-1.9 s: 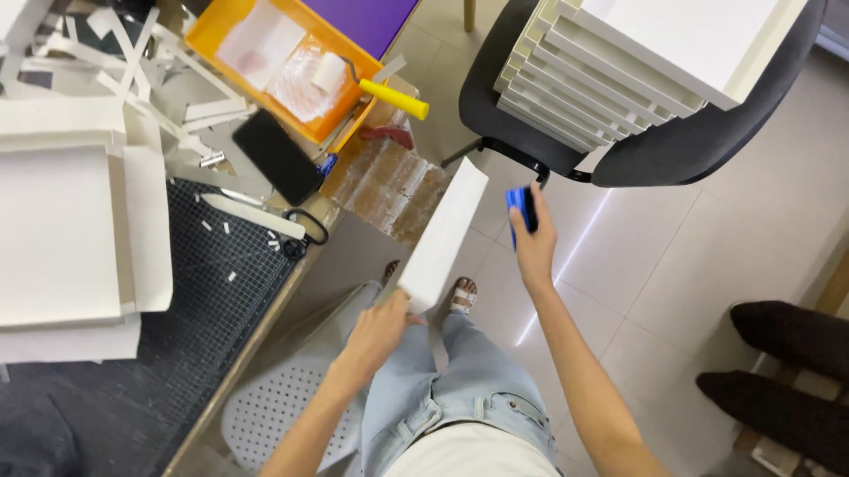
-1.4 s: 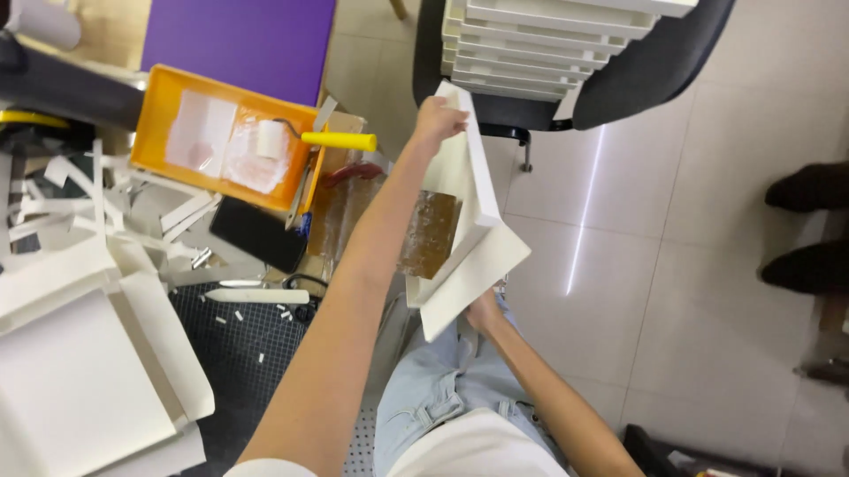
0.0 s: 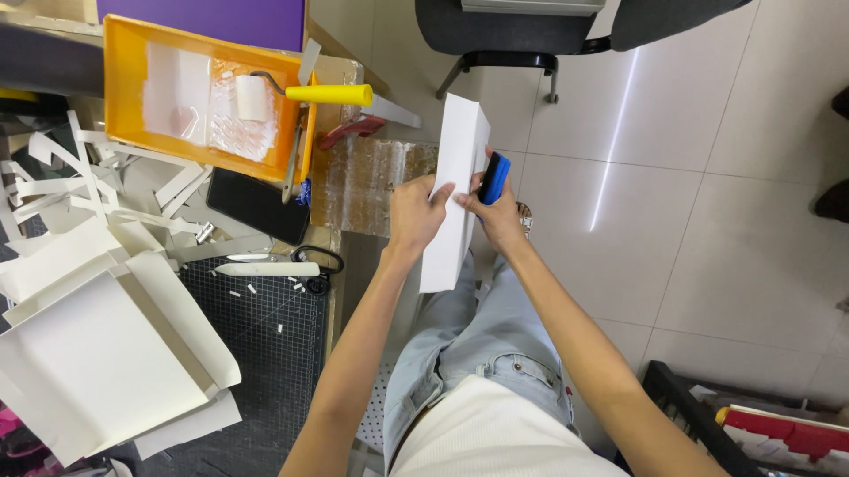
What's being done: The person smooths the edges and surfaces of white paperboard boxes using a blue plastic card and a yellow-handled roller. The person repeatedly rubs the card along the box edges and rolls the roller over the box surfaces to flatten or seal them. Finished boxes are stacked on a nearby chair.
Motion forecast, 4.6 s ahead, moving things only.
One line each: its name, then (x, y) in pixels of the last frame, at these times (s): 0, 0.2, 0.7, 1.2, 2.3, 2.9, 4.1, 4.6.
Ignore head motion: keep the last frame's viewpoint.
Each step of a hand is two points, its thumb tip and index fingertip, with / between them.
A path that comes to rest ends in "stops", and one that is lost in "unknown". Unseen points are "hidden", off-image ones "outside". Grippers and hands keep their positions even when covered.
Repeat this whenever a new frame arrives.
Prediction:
white paperboard box: (454, 192) (449, 192) (444, 186) (461, 185) (455, 186) (449, 188) (450, 153) (450, 155)
blue plastic squeegee card: (494, 178) (490, 180) (492, 173) (495, 166) (479, 95) (459, 204) (450, 191) (449, 214)
left hand: (450, 185)/(440, 199) (447, 186)/(435, 201) (520, 172)/(507, 128) (457, 195)/(453, 157) (446, 196)/(446, 160) (439, 201)/(442, 165) (463, 241)/(418, 214) (465, 243)/(422, 217)
right hand: (455, 195)/(489, 151) (451, 195)/(488, 153) (444, 232)/(471, 184) (491, 159)/(508, 130) (475, 101)/(478, 66) (462, 213)/(447, 190) (462, 192)/(447, 184) (463, 217)/(442, 210)

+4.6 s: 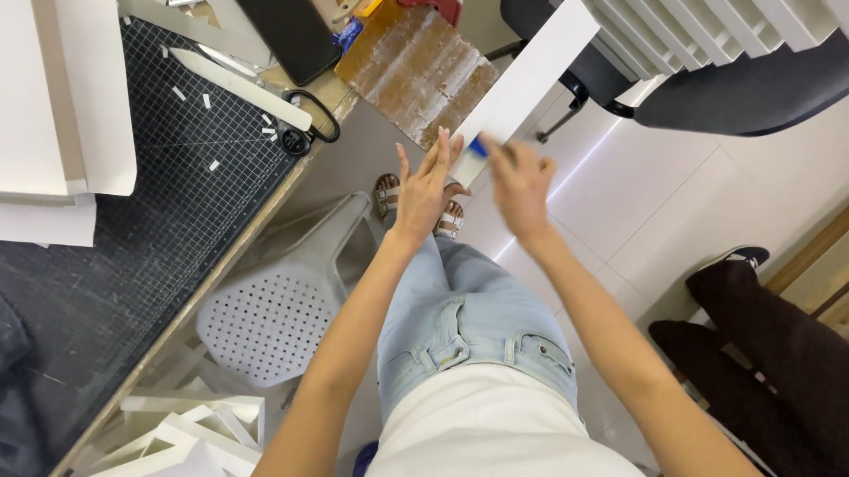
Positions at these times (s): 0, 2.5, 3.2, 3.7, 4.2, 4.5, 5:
white paperboard box: (520, 93) hidden (488, 104) (496, 101) (499, 104) (500, 98) (497, 105)
blue plastic squeegee card: (483, 147) hidden (466, 139) (508, 91) (475, 119) (449, 149) (537, 71)
dark gray cloth: (11, 371) outside outside hidden hidden hidden hidden
left hand: (470, 188)/(457, 135) (26, 332)/(21, 322) (219, 230)/(156, 216) (473, 155)/(428, 148) (472, 147)/(428, 147) (477, 147)/(433, 138) (484, 164)/(419, 144)

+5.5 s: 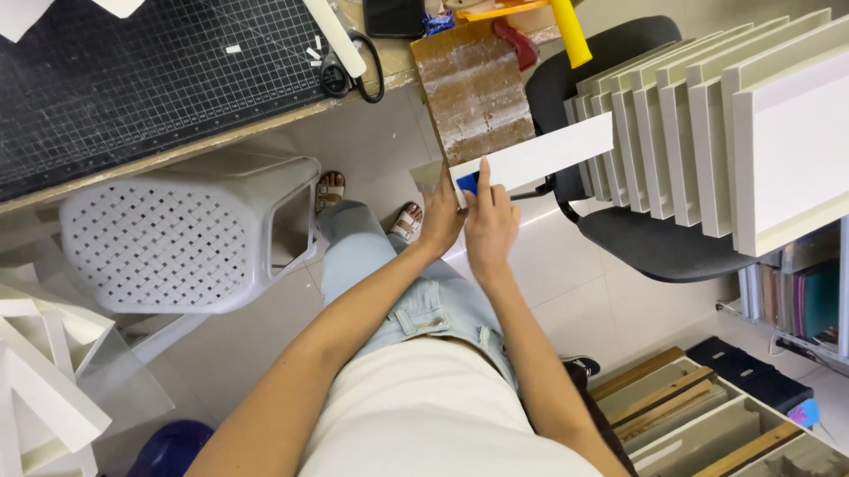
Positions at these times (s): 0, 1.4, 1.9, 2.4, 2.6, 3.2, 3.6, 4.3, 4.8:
white paperboard box: (531, 158) (531, 160) (529, 160) (533, 159) (530, 160) (533, 158) (531, 159) (534, 158) (484, 180)
blue plastic squeegee card: (470, 184) (470, 203) (550, 158) (475, 188) (582, 152) (566, 163) (580, 159) (499, 183) (478, 197)
left hand: (477, 207)/(447, 159) (478, 207)/(450, 164) (484, 202)/(449, 162) (483, 205)/(457, 167) (484, 201)/(456, 164) (480, 200)/(464, 182) (482, 201)/(456, 168) (478, 202)/(460, 165) (432, 226)/(413, 225)
right hand: (466, 191)/(484, 163) (477, 202)/(466, 190) (543, 171)/(569, 146) (472, 195)/(484, 168) (572, 158)/(602, 137) (557, 173)/(572, 151) (573, 166)/(594, 145) (502, 194)/(505, 172) (479, 215)/(483, 188)

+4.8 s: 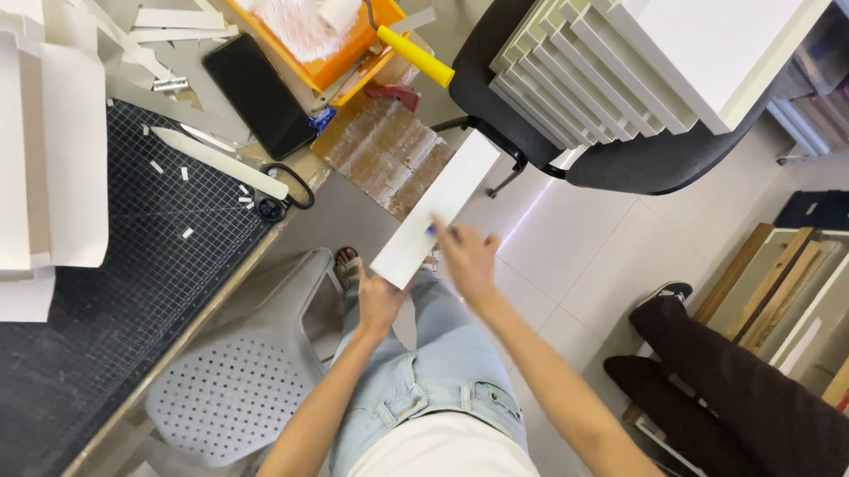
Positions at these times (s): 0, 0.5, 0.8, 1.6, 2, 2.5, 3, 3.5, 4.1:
white paperboard box: (435, 209) (414, 231) (420, 230) (416, 231) (417, 232) (419, 229) (447, 222) (433, 241) (434, 236)
blue plastic squeegee card: (435, 229) (466, 176) (452, 191) (451, 192) (457, 202) (488, 171) (437, 216) (477, 174) (449, 183)
left hand: (414, 273)/(398, 280) (393, 300)/(373, 298) (388, 297)/(374, 301) (382, 295)/(370, 301) (389, 296)/(371, 300) (399, 293)/(377, 292) (433, 223)/(441, 219) (466, 186)/(482, 149) (447, 198)/(448, 162)
right hand: (446, 242)/(434, 220) (470, 181)/(474, 158) (459, 198)/(457, 179) (454, 200)/(451, 177) (462, 210)/(458, 188) (490, 177)/(496, 154) (435, 261)/(436, 235) (440, 229)/(467, 203) (438, 224)/(472, 200)

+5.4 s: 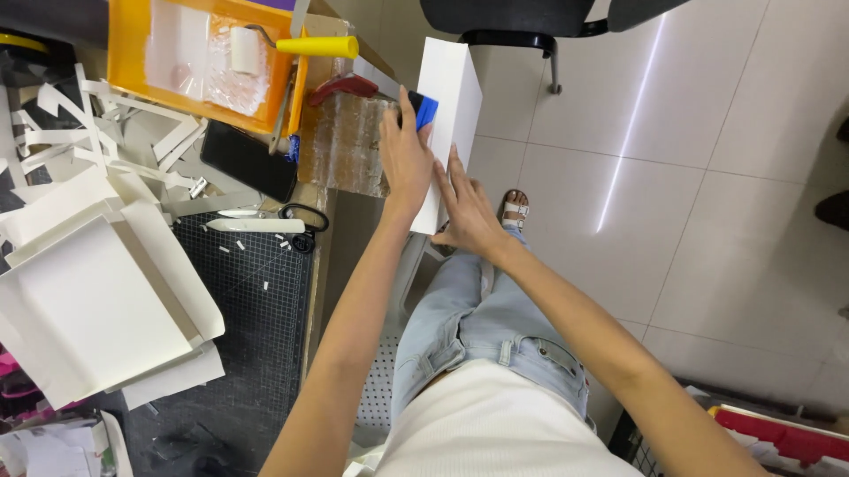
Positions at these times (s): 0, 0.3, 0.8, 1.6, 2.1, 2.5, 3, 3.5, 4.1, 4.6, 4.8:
blue plastic squeegee card: (421, 110) (410, 167) (369, 251) (460, 210) (456, 203) (454, 207) (475, 106) (482, 15) outside (496, 37) (502, 36)
left hand: (428, 123)/(400, 90) (417, 181)/(396, 148) (381, 254)/(351, 222) (453, 158)/(448, 124) (448, 155)/(445, 122) (447, 152)/(444, 120) (449, 151)/(444, 117) (446, 151)/(447, 112) stops
right hand: (429, 241)/(437, 160) (432, 239)/(432, 159) (421, 255)/(435, 163) (449, 216)/(458, 207) (445, 204)/(453, 198) (443, 210)/(451, 206) (462, 108)/(472, 105) (470, 20)/(479, 19) outside outside/(448, 34) outside/(453, 33)

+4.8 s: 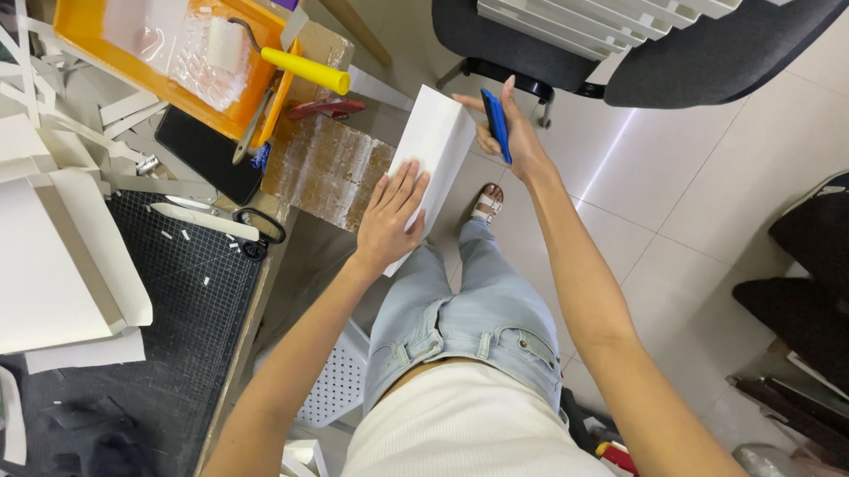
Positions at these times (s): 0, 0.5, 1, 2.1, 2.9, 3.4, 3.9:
white paperboard box: (427, 176) (410, 164) (411, 194) (411, 194) (411, 194) (418, 169) (411, 163)
blue plastic squeegee card: (496, 125) (524, 148) (257, 333) (167, 449) (361, 298) (453, 135) (413, 173)
dark gray cloth: (86, 437) (86, 437) (86, 437) (159, 410) (114, 424) stops
left hand: (419, 206)/(427, 175) (423, 215)/(417, 178) (57, 384)/outside (130, 443)/(136, 433) (87, 407)/(17, 453) (415, 234)/(378, 219) (409, 229)/(382, 221)
right hand: (511, 82)/(450, 100) (533, 116)/(476, 105) (227, 311)/(201, 318) (136, 433)/(183, 455) (355, 295)/(353, 272) (456, 144)/(450, 110) (425, 177)/(402, 158)

